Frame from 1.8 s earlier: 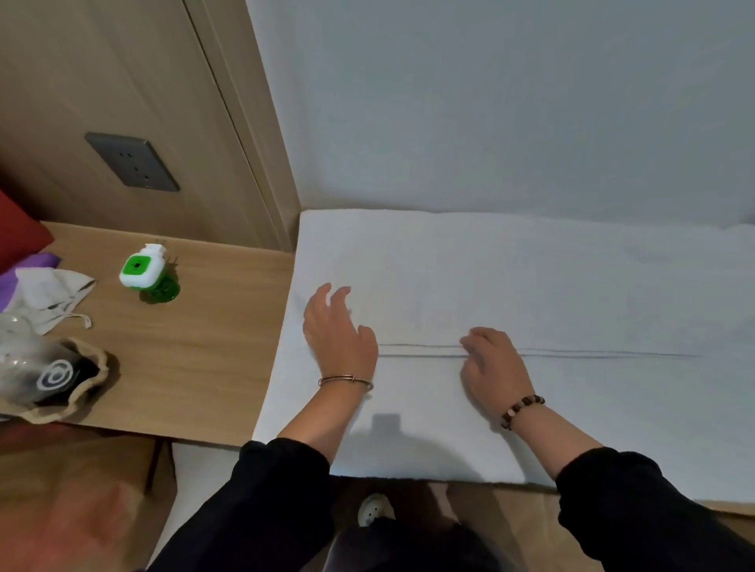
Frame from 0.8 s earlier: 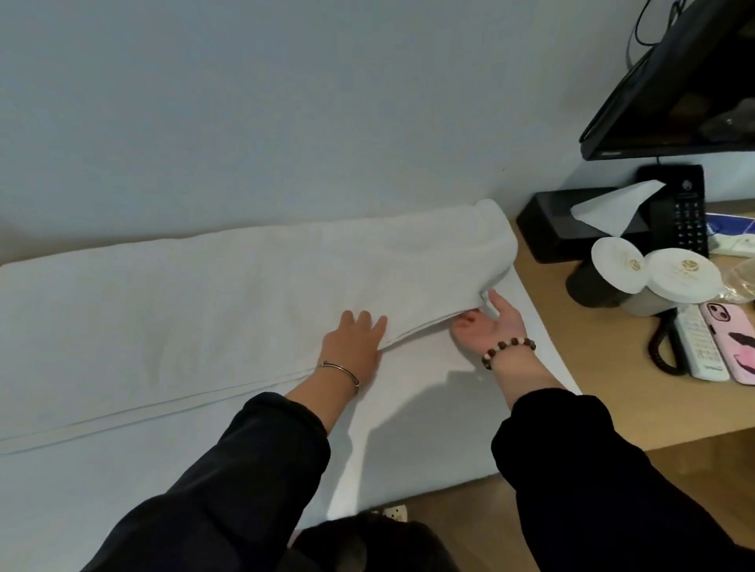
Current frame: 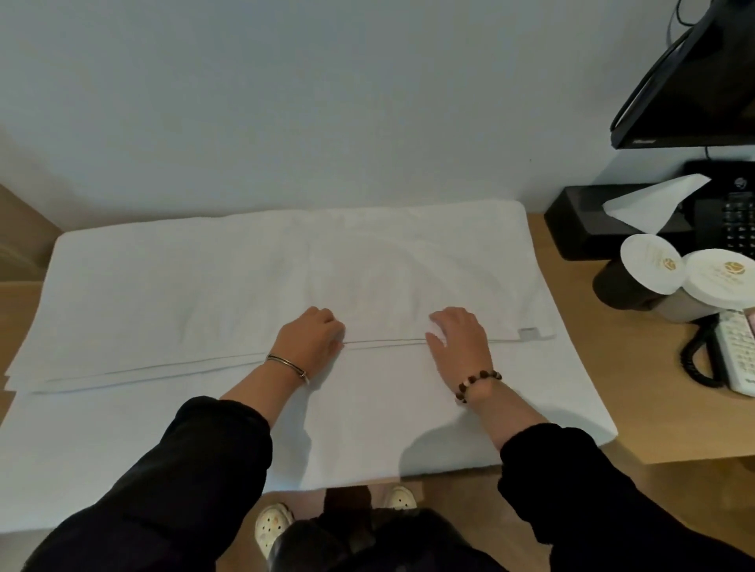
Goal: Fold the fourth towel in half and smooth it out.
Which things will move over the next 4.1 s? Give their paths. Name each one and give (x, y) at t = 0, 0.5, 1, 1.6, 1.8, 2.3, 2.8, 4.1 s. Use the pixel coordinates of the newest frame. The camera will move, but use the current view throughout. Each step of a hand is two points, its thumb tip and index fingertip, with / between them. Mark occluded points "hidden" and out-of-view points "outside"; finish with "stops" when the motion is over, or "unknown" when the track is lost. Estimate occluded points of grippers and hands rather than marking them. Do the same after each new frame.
white towel: (301, 324) (309, 327) (309, 327) (317, 325) (315, 322) (293, 327) (295, 328) (298, 352)
left hand: (337, 336)/(335, 338) (333, 369)/(334, 366) (327, 368)/(327, 366) (204, 368)/(213, 364) (155, 366)/(157, 351) (94, 411)/(91, 403) (88, 403)/(86, 400) (65, 450)/(128, 404)
right hand: (434, 331)/(434, 313) (439, 330)/(434, 323) (476, 348)/(461, 347) (343, 345)/(328, 335) (243, 349)/(233, 339) (241, 348)/(235, 347) (257, 375)/(249, 380) (369, 400)/(336, 390)

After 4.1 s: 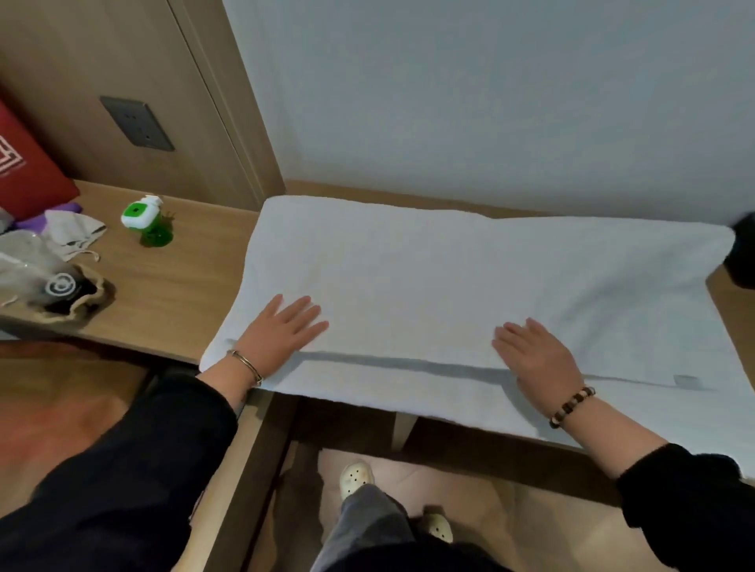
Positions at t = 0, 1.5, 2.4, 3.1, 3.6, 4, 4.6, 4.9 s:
left hand: (281, 334)/(330, 312) (491, 354)/(533, 328) (430, 361)/(422, 350) (410, 354)/(417, 346) (487, 382)/(480, 394) (531, 406)/(546, 375) (538, 394)/(551, 371) (518, 403)/(522, 397)
right hand: (531, 359)/(505, 341) (661, 405)/(641, 362) (680, 415)/(697, 430) (661, 406)/(654, 407) (679, 415)/(683, 423) (749, 418)/(742, 428) (590, 378)/(595, 351) (579, 401)/(580, 366)

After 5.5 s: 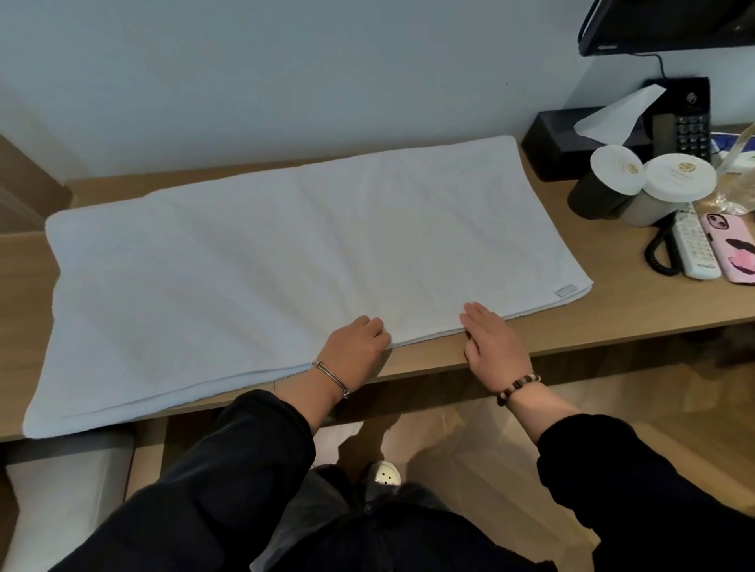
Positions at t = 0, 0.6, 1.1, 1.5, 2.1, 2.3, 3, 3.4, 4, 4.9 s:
white towel: (310, 265) (338, 257) (339, 259) (340, 257) (311, 262) (295, 266) (265, 270) (272, 271) (321, 270) (321, 270)
left hand: (375, 362)/(378, 351) (185, 381)/(188, 348) (101, 413)/(136, 366) (88, 411)/(125, 363) (50, 413)/(50, 368) (38, 413)/(41, 379) (25, 397)/(38, 390) (37, 397)/(11, 412) (144, 360)/(134, 322) (364, 281)/(355, 250)
right hand: (463, 334)/(459, 307) (243, 365)/(234, 337) (252, 367)/(226, 330) (264, 382)/(220, 347) (185, 383)/(133, 354) (139, 397)/(85, 372) (113, 412)/(70, 376) (127, 399)/(91, 372) (262, 338)/(276, 301) (407, 314)/(413, 282)

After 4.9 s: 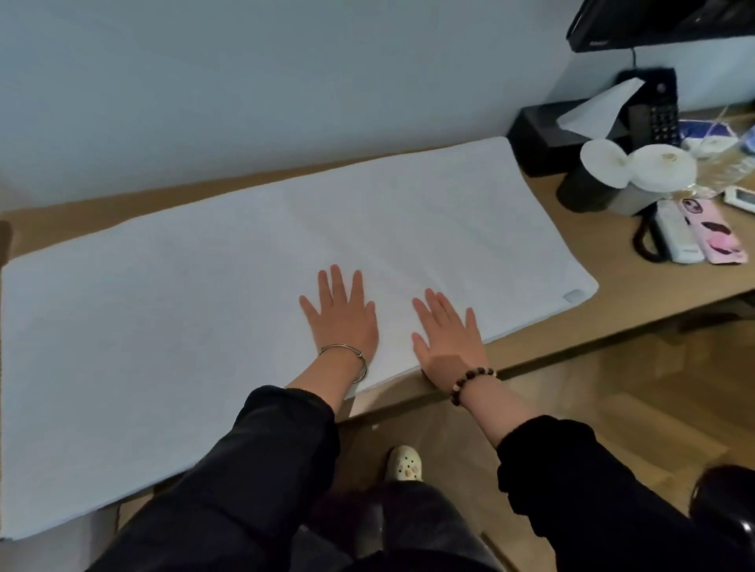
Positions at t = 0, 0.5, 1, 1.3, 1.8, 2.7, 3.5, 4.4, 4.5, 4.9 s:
white towel: (289, 301) (289, 301) (289, 301) (289, 301) (289, 301) (289, 301) (289, 301) (353, 274) (349, 276) (338, 287)
left hand: (367, 299)/(353, 267) (400, 305)/(391, 266) (388, 267)/(381, 246) (394, 271)/(385, 236) (397, 270)/(384, 236) (379, 216)/(364, 184) (420, 236)/(412, 206) (508, 295)/(506, 262) (506, 296)/(506, 261) (502, 299)/(499, 262)
right hand: (415, 329)/(416, 294) (449, 305)/(438, 271) (462, 264)/(468, 271) (474, 227)/(478, 202) (463, 202)/(467, 178) (474, 170)/(479, 149) (515, 246)/(522, 219) (609, 296)/(612, 306) (613, 303)/(613, 309) (553, 298)/(558, 271)

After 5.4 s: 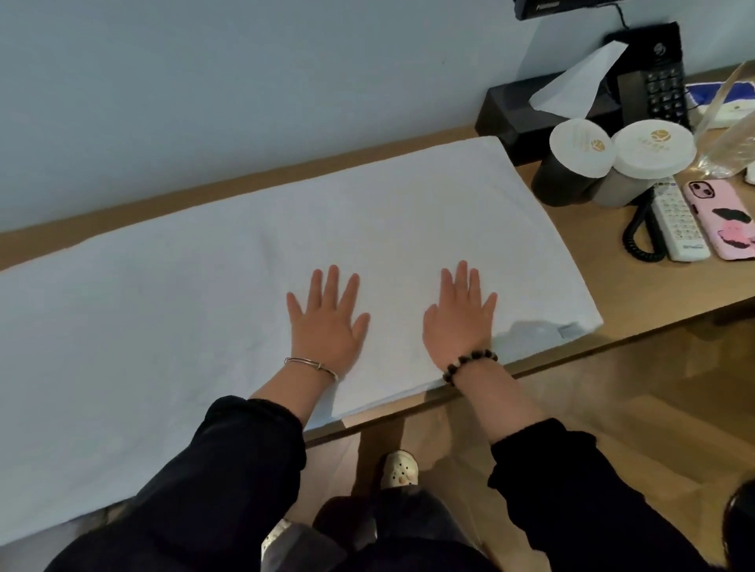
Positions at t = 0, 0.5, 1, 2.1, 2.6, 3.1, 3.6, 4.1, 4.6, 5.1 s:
white towel: (277, 307) (277, 307) (277, 307) (277, 307) (273, 306) (235, 304) (322, 278) (302, 290) (237, 312) (286, 303)
left hand: (362, 309)/(351, 272) (261, 304)/(245, 269) (143, 276)/(124, 246) (29, 332)/outside (34, 365)/(0, 381) outside (204, 225)/(193, 216) (212, 283)/(206, 287) (167, 241)/(164, 243) (382, 272)/(371, 266)
right hand: (432, 300)/(447, 264) (330, 277)/(338, 241) (262, 252)/(269, 216) (143, 276)/(151, 234) (147, 332)/(154, 283) (94, 337)/(111, 296) (358, 239)/(352, 250) (364, 291)/(349, 273) (371, 300)/(340, 277) (408, 256)/(398, 259)

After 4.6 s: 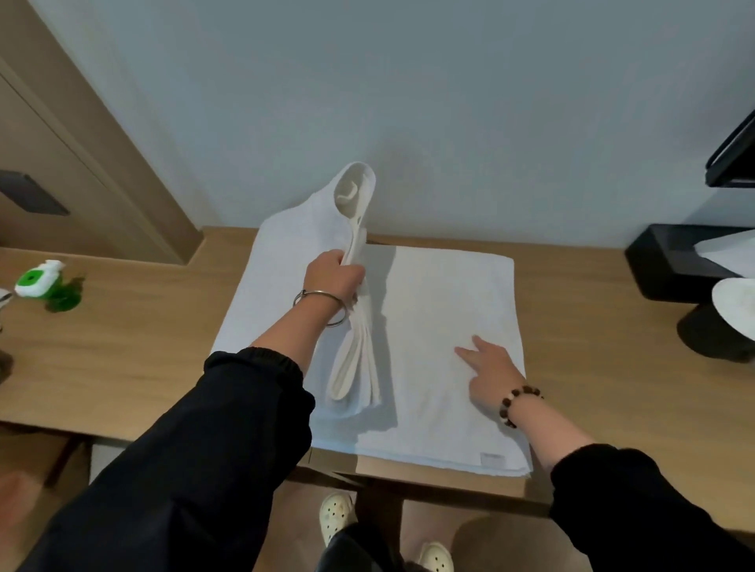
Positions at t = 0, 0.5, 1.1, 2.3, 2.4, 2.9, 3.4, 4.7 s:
white towel: (366, 342) (390, 347) (395, 337) (440, 309) (441, 305) (446, 310) (450, 312) (389, 338)
left hand: (352, 276)/(351, 277) (502, 356)/(490, 346) (441, 382)/(456, 350) (387, 423)/(435, 386) (389, 418)/(424, 372) (348, 386)/(380, 358) (348, 425)/(391, 395) (409, 373)/(405, 340)
right hand: (481, 375)/(456, 345) (528, 349)/(517, 349) (488, 383)/(495, 381) (531, 394)/(553, 383) (531, 385)/(562, 374) (555, 377)/(557, 381) (575, 380)/(569, 381) (481, 386)/(472, 391)

